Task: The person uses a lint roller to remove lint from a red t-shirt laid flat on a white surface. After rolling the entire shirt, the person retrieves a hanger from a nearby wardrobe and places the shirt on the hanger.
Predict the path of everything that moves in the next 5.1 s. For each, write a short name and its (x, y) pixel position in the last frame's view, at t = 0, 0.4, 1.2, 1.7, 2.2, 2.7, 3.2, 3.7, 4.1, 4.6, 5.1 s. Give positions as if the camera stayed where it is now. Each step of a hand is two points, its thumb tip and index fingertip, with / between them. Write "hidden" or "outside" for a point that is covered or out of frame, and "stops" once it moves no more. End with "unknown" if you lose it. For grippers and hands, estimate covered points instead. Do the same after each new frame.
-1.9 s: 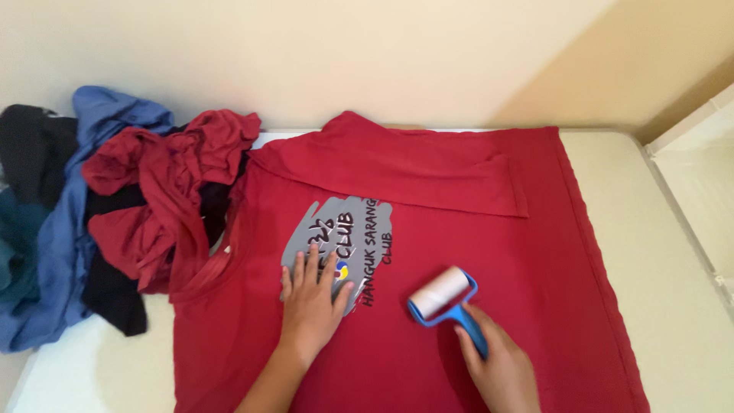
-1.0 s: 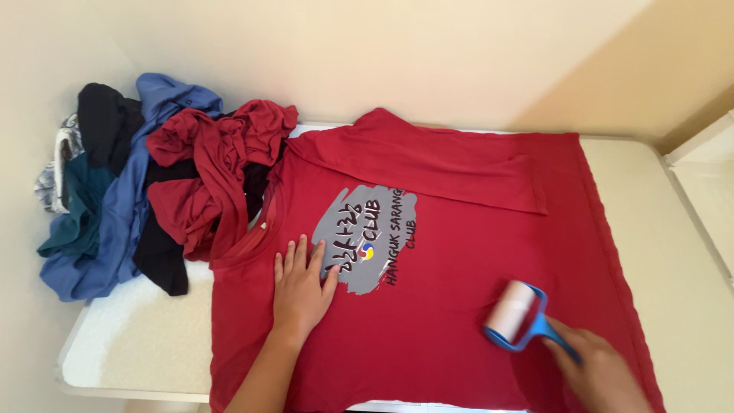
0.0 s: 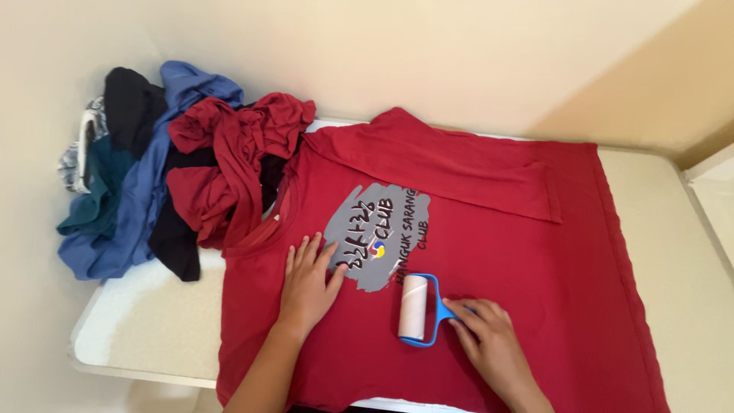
blue lint roller: (428, 310) (428, 311) (393, 301) (441, 277) (456, 286) (468, 293) (468, 293) (468, 293) (468, 293) (458, 298) (495, 285)
red long-sleeved printed t-shirt: (434, 252) (434, 252) (434, 252) (439, 239) (437, 247) (445, 247) (442, 246) (442, 248) (453, 248) (440, 249) (438, 252)
left hand: (343, 266)/(332, 242) (341, 271)/(331, 247) (261, 326)/(224, 303) (271, 336)/(260, 303) (319, 279)/(301, 242) (313, 328)/(310, 317) (374, 288)/(376, 267) (380, 340)/(377, 317) (416, 288)/(414, 259) (409, 290)/(409, 269) (404, 292)/(407, 268)
right hand: (452, 325)/(447, 300) (460, 330)/(468, 296) (426, 312)/(418, 291) (468, 287)/(465, 258) (475, 309)/(464, 270) (382, 369)/(373, 344) (369, 337)/(385, 293) (404, 316)/(421, 279) (456, 346)/(477, 307) (495, 322)/(510, 270) (535, 302)/(536, 279)

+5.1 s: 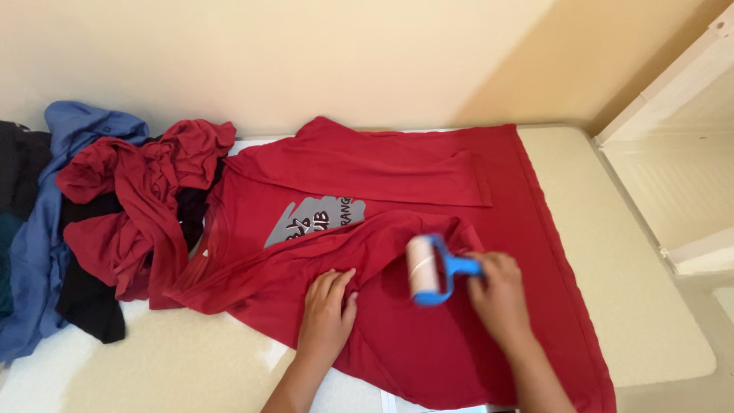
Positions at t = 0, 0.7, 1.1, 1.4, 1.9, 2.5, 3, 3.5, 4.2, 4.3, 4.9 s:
blue lint roller: (438, 268) (479, 255) (493, 239) (539, 244) (559, 265) (576, 267) (523, 280) (576, 305) (493, 280) (478, 276) (473, 278)
left hand: (353, 296)/(351, 271) (349, 309)/(343, 282) (329, 307)/(339, 284) (314, 370)/(325, 340) (276, 295)/(262, 269) (222, 288)/(205, 280) (326, 360)/(323, 335) (282, 381)/(303, 348) (291, 326)/(277, 301) (277, 327)/(265, 313) (218, 337)/(198, 350)
right hand: (475, 276)/(471, 254) (486, 259)/(507, 235) (511, 250)/(515, 238) (541, 263)/(548, 258) (544, 283)/(560, 311) (559, 279)/(568, 289) (522, 299)/(535, 310) (552, 312)/(554, 320) (515, 300)/(521, 295) (499, 289)/(505, 278) (497, 284)/(500, 276)

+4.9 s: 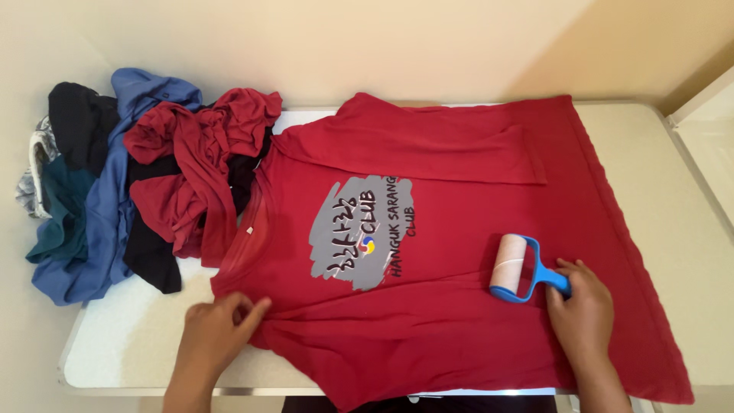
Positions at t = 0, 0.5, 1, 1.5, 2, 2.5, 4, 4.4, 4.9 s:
blue lint roller: (524, 272) (528, 261) (515, 252) (501, 248) (529, 263) (552, 309) (542, 275) (540, 268) (531, 263)
red long-sleeved printed t-shirt: (430, 243) (433, 237) (433, 236) (435, 235) (437, 223) (431, 233) stops
left hand: (264, 308)/(244, 317) (296, 240)/(282, 210) (316, 158)/(302, 139) (330, 137)/(314, 113) (337, 181)/(322, 149) (323, 290)/(309, 254) (374, 337)/(370, 314) (265, 289)/(257, 274) (249, 233)/(239, 217)
right hand: (551, 281)/(556, 272) (556, 273)/(560, 264) (543, 261)/(544, 250) (530, 257)/(533, 242) (558, 274)/(560, 256) (584, 326)/(591, 309) (565, 292)/(576, 285) (566, 288)/(580, 280) (556, 280)/(566, 266)

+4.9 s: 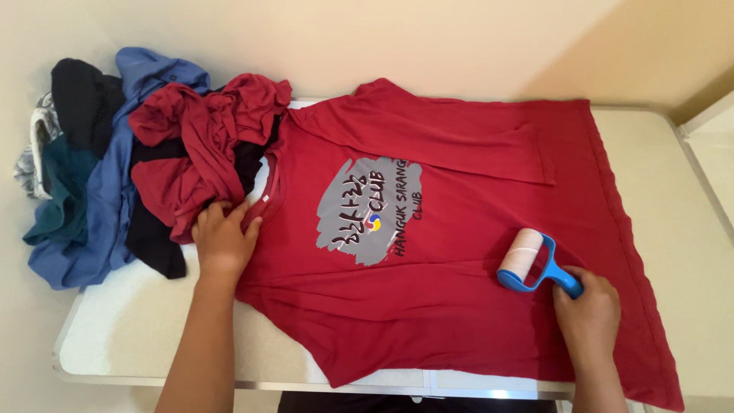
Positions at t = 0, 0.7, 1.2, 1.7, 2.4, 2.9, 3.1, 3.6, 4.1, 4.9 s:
blue lint roller: (534, 264) (535, 258) (548, 260) (559, 255) (517, 277) (503, 276) (469, 265) (467, 254) (540, 264) (545, 278)
left hand: (256, 219)/(247, 203) (277, 192)/(270, 179) (285, 184)/(271, 166) (332, 285)/(326, 277) (386, 359)/(384, 333) (357, 359)/(364, 346) (360, 360)/(366, 348) (363, 361)/(359, 344) (356, 272)/(352, 265) (405, 326)/(393, 272)
right hand: (558, 282)/(569, 269) (561, 279)/(587, 248) (571, 280)/(600, 254) (581, 283)/(605, 255) (544, 301)/(552, 276) (529, 293)/(533, 275) (497, 280)/(500, 259) (494, 268)/(498, 250) (568, 286)/(572, 267) (578, 300)/(585, 278)

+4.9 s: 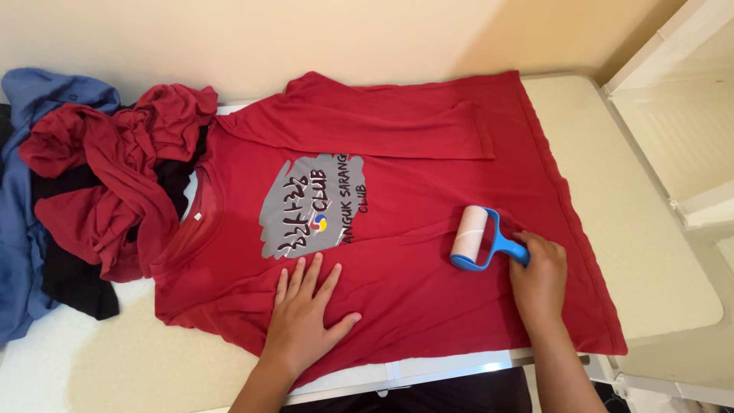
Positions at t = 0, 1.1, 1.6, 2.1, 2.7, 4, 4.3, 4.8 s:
blue lint roller: (484, 240) (470, 239) (504, 299) (537, 248) (541, 266) (533, 284) (512, 288) (496, 230)
left hand: (356, 315)/(335, 263) (424, 314)/(406, 249) (427, 316)/(408, 247) (451, 200)/(445, 175) (468, 167)/(464, 141) (494, 216)/(495, 206) (497, 216)/(496, 211) (458, 202)/(463, 195)
right hand: (516, 255)/(519, 233) (476, 270)/(480, 242) (511, 332)/(525, 298) (539, 278)/(555, 257) (542, 301)/(557, 278) (538, 323)/(549, 297) (519, 324)/(527, 296) (500, 260)/(504, 237)

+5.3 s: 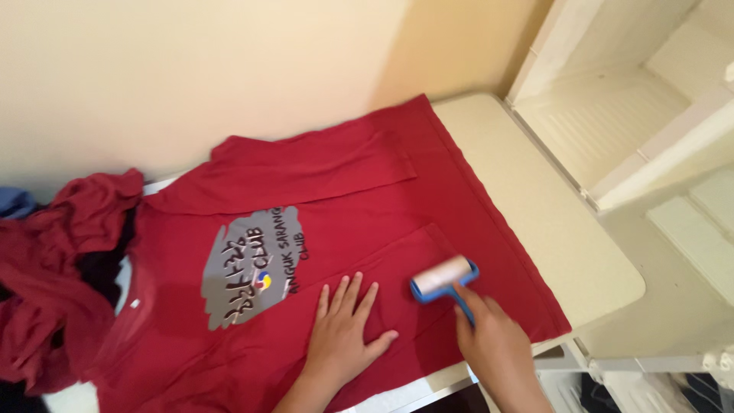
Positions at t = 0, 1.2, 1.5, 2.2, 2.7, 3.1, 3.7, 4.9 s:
blue lint roller: (448, 286) (386, 252) (429, 285) (313, 327) (361, 315) (300, 316) (296, 293) (298, 299)
red long-sleeved printed t-shirt: (325, 258) (325, 258) (325, 258) (325, 258) (325, 258) (325, 258) (321, 241) (331, 243)
left hand: (392, 334)/(372, 283) (389, 358)/(344, 293) (393, 355)/(346, 290) (238, 394)/(232, 375) outside outside (143, 382)/(147, 380) outside
right hand: (459, 313)/(458, 286) (394, 270)/(394, 251) (442, 298)/(438, 275) (329, 343)/(322, 313) (369, 328)/(362, 299) (308, 329)/(302, 304) (307, 304)/(303, 276) (336, 396)/(322, 381)

